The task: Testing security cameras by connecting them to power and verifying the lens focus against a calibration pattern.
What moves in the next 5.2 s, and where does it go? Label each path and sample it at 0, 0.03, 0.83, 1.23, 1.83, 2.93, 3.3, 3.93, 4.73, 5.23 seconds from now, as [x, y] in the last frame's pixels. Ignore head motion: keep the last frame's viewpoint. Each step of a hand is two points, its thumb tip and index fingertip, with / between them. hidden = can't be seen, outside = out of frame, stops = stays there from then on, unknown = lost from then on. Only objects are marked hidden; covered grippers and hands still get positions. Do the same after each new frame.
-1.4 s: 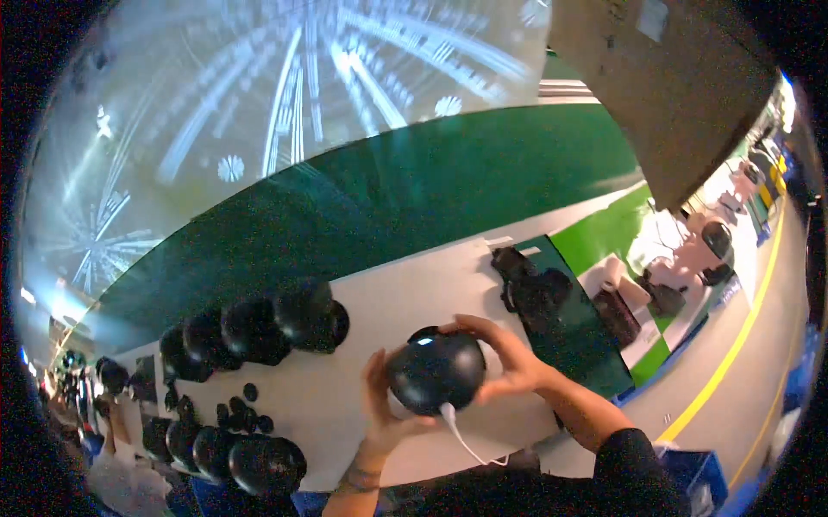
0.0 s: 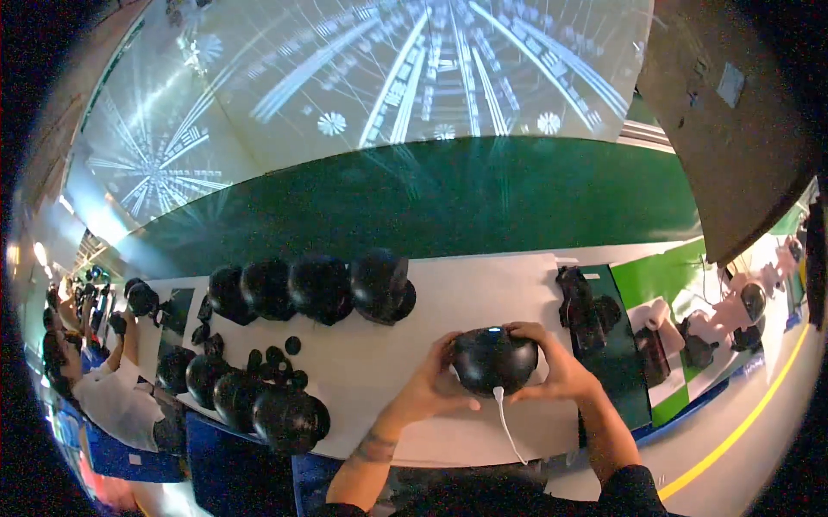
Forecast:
black round projector with white cable: [494, 361] [494, 362] [484, 383] [481, 383] [485, 386] [492, 376] [497, 372] stops
left hand: [479, 404]/[460, 333] [479, 406]/[460, 333] [461, 406]/[464, 352] [466, 416]/[464, 347] [456, 425]/[471, 347] [468, 423]/[464, 333] [480, 413]/[468, 331] [460, 384]/[457, 364] [388, 375]/[391, 364] [376, 390]/[368, 371]
right hand: [513, 403]/[512, 332] [514, 403]/[514, 334] [516, 408]/[503, 360] [514, 416]/[504, 357] [516, 417]/[505, 355] [511, 423]/[517, 325] [520, 416]/[515, 319] [522, 412]/[518, 322] [520, 403]/[519, 321] [576, 348]/[603, 305]

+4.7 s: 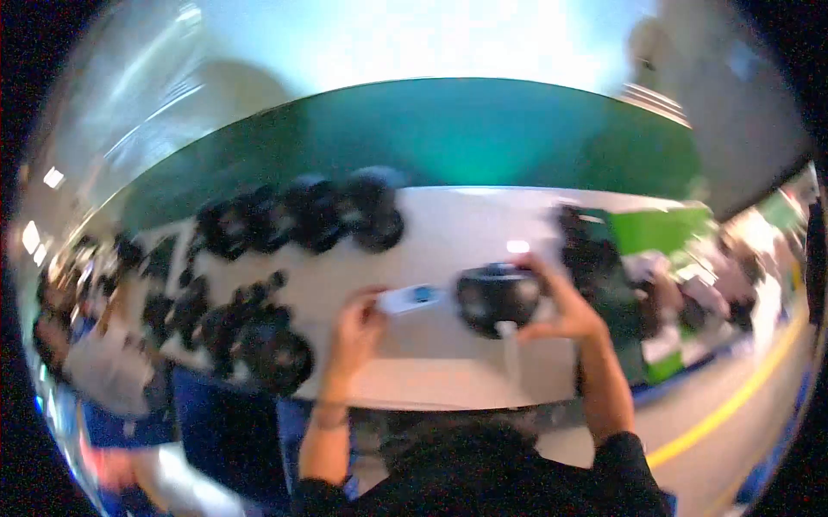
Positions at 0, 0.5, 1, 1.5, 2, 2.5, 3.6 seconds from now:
small black round lens: hidden hidden hidden hidden hidden [258, 247] [344, 403]
black plastic plate with hole: hidden [595, 268] [594, 272] [598, 264] [600, 262] [629, 272] [392, 365]
left hand: [382, 309]/[386, 297] [370, 324]/[362, 301] [270, 285]/[255, 274] [291, 290]/[281, 271] [289, 282]/[280, 264] [266, 287]/[257, 258] [360, 408]/[342, 386]
right hand: [522, 343]/[523, 255] [581, 290]/[609, 248] [597, 289]/[614, 249] [603, 278]/[613, 242] [606, 271]/[618, 235] [612, 280]/[629, 245] [409, 388]/[404, 342]

